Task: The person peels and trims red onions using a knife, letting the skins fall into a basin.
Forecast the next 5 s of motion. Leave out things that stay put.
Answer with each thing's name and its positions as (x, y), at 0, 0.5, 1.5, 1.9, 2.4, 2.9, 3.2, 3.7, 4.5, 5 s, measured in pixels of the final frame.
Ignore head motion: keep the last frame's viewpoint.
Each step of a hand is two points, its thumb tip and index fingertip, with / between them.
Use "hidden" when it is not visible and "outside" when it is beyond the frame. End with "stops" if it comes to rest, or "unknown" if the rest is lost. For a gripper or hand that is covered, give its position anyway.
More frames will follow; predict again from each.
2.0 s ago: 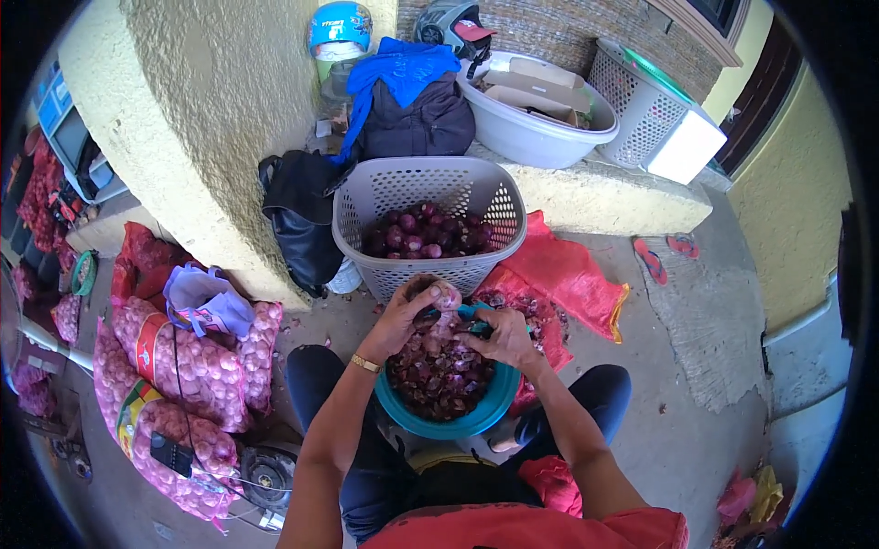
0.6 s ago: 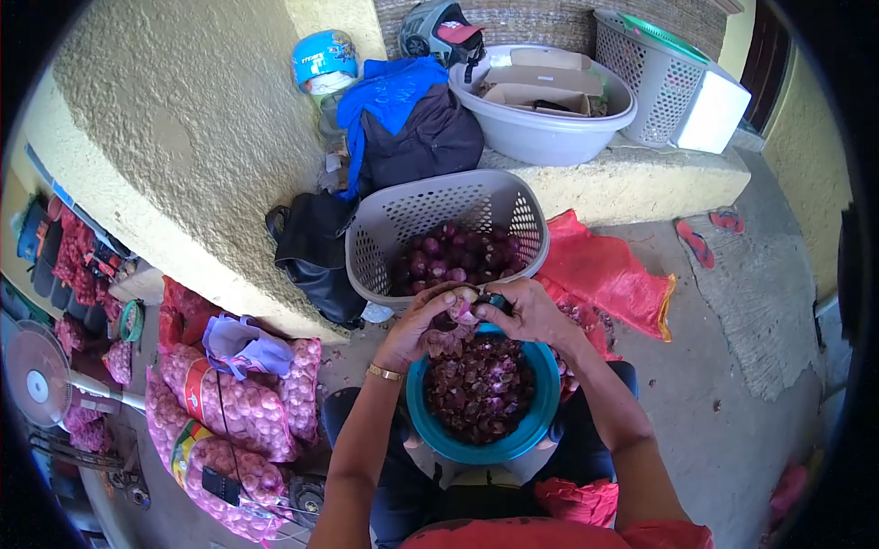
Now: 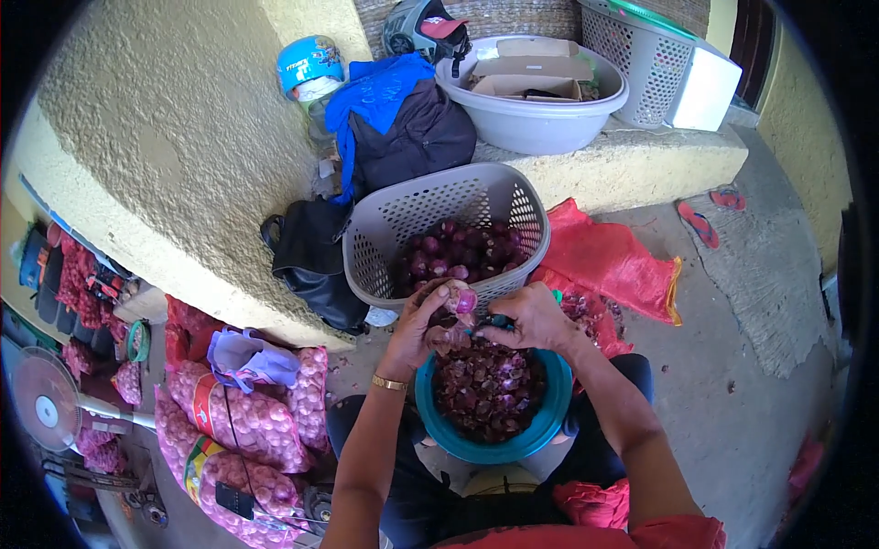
red onion: (460, 298) (462, 286) (447, 282) (456, 295) (460, 297) (463, 300) (464, 301) (462, 302) stops
knife with green handle: (497, 321) (507, 303) (491, 333) (493, 300) (493, 301) (495, 302) (494, 302) (492, 313) (486, 333) (494, 321)
left hand: (441, 286)/(457, 284) (447, 281)/(464, 273) (425, 272)/(447, 267) (449, 277)/(456, 282) (454, 278)/(461, 286) (458, 280)/(462, 289) (459, 282)/(462, 295) (455, 280)/(463, 289) (449, 284)/(453, 284) (456, 287)/(461, 289)
right hand: (486, 335)/(495, 317) (487, 308)/(488, 281) (486, 350)/(487, 326) (483, 318)/(495, 281) (481, 315)/(495, 292) (482, 315)/(495, 292) (480, 315)/(494, 295) (479, 324)/(494, 307) (479, 349)/(495, 326) (492, 330)/(485, 308)

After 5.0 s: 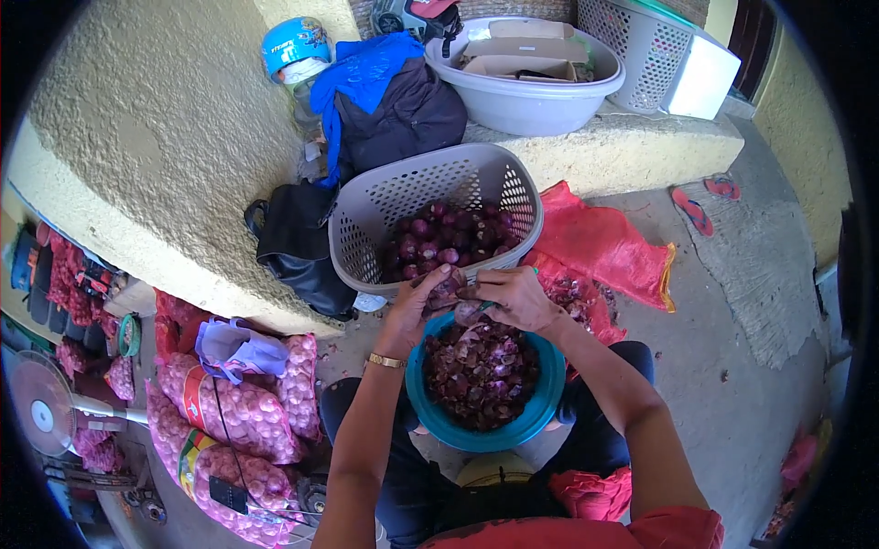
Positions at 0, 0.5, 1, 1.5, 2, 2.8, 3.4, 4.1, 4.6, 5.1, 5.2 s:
red onion: (446, 285) (437, 275) (448, 294) (458, 303) (457, 309) (456, 304) (455, 308) (452, 303) (444, 293) stops
knife with green handle: (486, 306) (482, 330) (486, 293) (485, 296) (486, 301) (486, 298) (486, 299) (483, 310) (483, 325) (488, 315) (483, 326)
left hand: (446, 270)/(452, 273) (428, 262)/(435, 262) (446, 276)/(453, 279) (460, 286)/(464, 287) (466, 290)/(468, 292) (464, 288)/(464, 288) (465, 289)/(466, 291) (459, 283)/(460, 286) (447, 272)/(451, 286) (456, 284)/(460, 286) (454, 283)/(457, 284)
right hand: (485, 315)/(477, 293) (485, 340)/(480, 326) (472, 317)/(485, 285) (472, 322)/(482, 286) (475, 315)/(481, 295) (475, 317)/(483, 288) (475, 313)/(484, 291) (472, 325)/(490, 308) (475, 340)/(481, 315) (488, 324)/(477, 303) (486, 333)/(473, 315)

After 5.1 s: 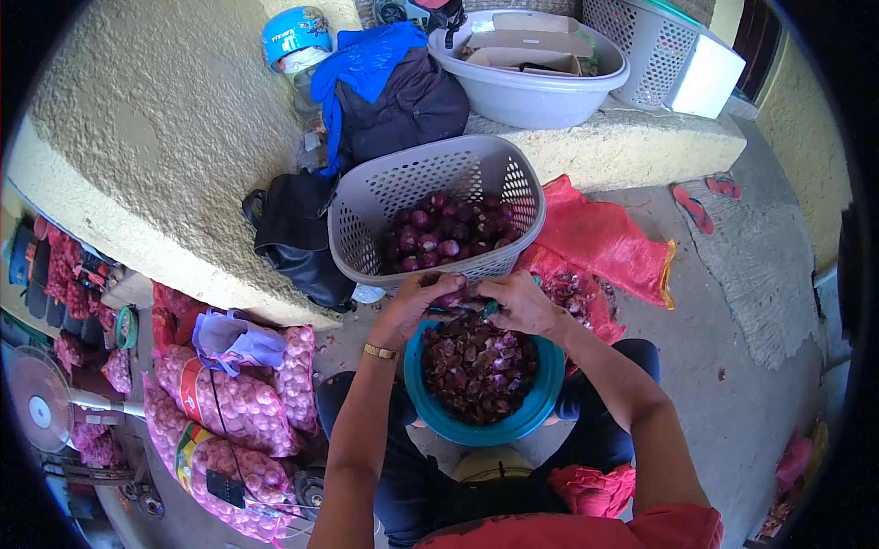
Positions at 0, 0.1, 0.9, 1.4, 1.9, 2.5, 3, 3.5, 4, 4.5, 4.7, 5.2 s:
knife with green handle: (489, 309) (484, 320) (487, 284) (485, 289) (483, 293) (486, 286) (482, 298) (471, 341) (482, 310) (486, 285) stops
left hand: (456, 276)/(461, 279) (455, 276)/(458, 277) (455, 272)/(458, 272) (458, 276)/(460, 276) (456, 275)/(459, 275) (456, 273)/(456, 272) (453, 268)/(453, 268) (447, 266)/(440, 260) (447, 268)/(447, 262) (452, 272)/(456, 269) stops
right hand: (489, 318)/(478, 297) (487, 327)/(473, 308) (470, 302)/(487, 277) (471, 303)/(487, 283) (470, 305)/(482, 292) (473, 298)/(491, 276) (470, 308)/(488, 294) (471, 349)/(469, 333) (467, 329)/(475, 310) (475, 296)/(487, 279) (474, 299)/(485, 280) (473, 306)/(481, 284)

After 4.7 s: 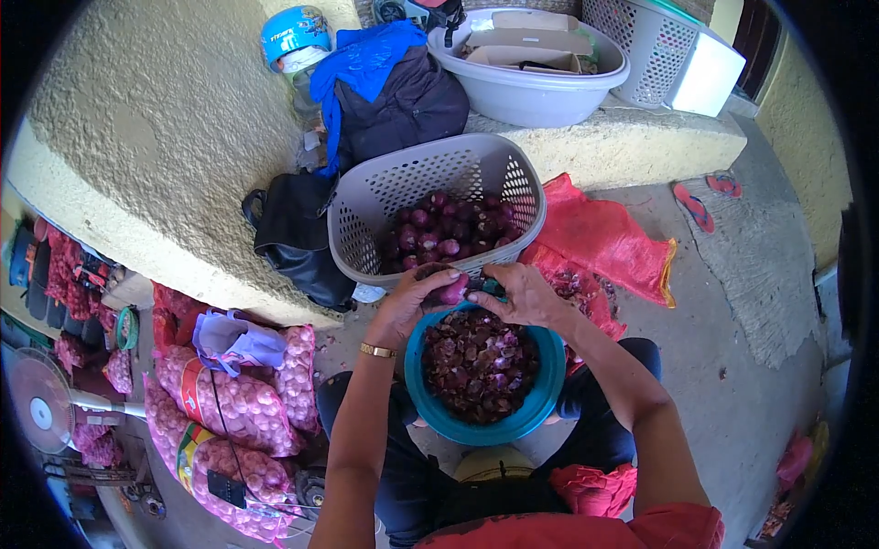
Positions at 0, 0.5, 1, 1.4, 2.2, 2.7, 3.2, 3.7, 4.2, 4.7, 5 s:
knife with green handle: (486, 285) (488, 291) (489, 285) (487, 301) (486, 280) (486, 284) (489, 292) (488, 285) (481, 322) (491, 289) (494, 294)
left hand: (454, 272)/(457, 270) (454, 272)/(459, 270) (456, 273)/(460, 272) (450, 266)/(455, 264) (447, 265)/(454, 263) (451, 267)/(457, 265) (449, 265)/(453, 263) (449, 265)/(456, 263) (439, 257)/(449, 258) (445, 256)/(459, 262) (449, 260)/(464, 266)
right hand: (475, 298)/(486, 279) (474, 305)/(482, 283) (476, 297)/(491, 277) (474, 309)/(491, 298) (474, 291)/(487, 272) (472, 296)/(488, 278) (471, 309)/(486, 285) (475, 295)/(487, 276) (477, 333)/(484, 317) (481, 301)/(482, 279) (488, 306)/(476, 284)

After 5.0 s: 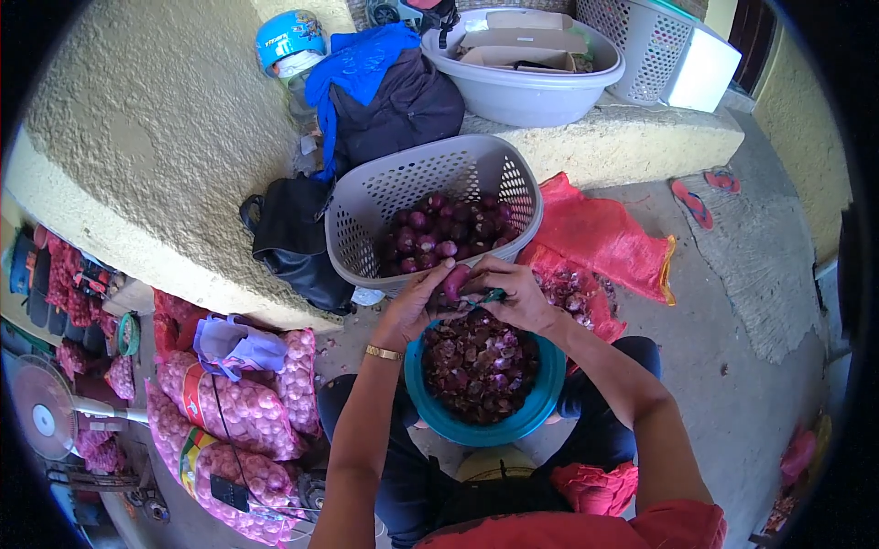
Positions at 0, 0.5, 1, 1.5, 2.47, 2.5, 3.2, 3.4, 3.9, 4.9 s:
red onion: (455, 283) (437, 266) (447, 274) (452, 279) (452, 275) (452, 275) (439, 261) (442, 264) (453, 277) (454, 281)
knife with green handle: (492, 295) (483, 313) (485, 272) (486, 277) (487, 277) (486, 277) (480, 332) (475, 333) (489, 270) (491, 280)
left hand: (446, 262)/(461, 267) (425, 252)/(440, 252) (430, 255)/(450, 252) (435, 258)/(455, 261) (435, 258)/(454, 259) (436, 259)/(454, 259) (421, 251)/(442, 248) (420, 249)/(441, 248) (436, 253)/(457, 259) (441, 260)/(458, 265)
right hand: (486, 307)/(473, 285) (483, 323)/(469, 306) (471, 288)/(485, 263) (474, 291)/(482, 270) (477, 288)/(481, 277) (476, 286)/(481, 275) (478, 347)/(476, 328) (473, 347)/(469, 325) (477, 282)/(490, 264) (476, 290)/(488, 278)

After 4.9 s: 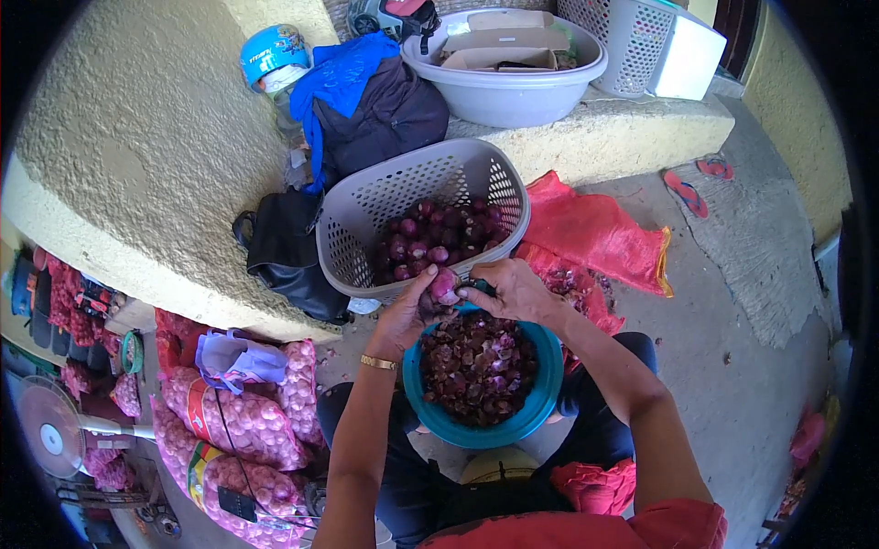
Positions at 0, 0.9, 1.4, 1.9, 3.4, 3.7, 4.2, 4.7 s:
red onion: (444, 287) (432, 277) (447, 279) (425, 269) (444, 304) (445, 301) (435, 287) (430, 277)
knife with green handle: (479, 284) (474, 305) (480, 313) (474, 328) (476, 297) (477, 299) (473, 332) (479, 288)
left hand: (429, 267)/(447, 271) (417, 257)/(437, 258) (433, 266)/(453, 268) (407, 256)/(426, 254) (451, 276)/(459, 281) (449, 273)/(458, 280) (429, 259)/(442, 272) (445, 283)/(440, 263)
right hand: (464, 295)/(476, 282) (465, 328)/(468, 296) (483, 322)/(461, 299) (480, 338)/(463, 320) (466, 313)/(483, 293) (466, 314)/(485, 297) (471, 345)/(485, 325) (473, 305)/(477, 270)

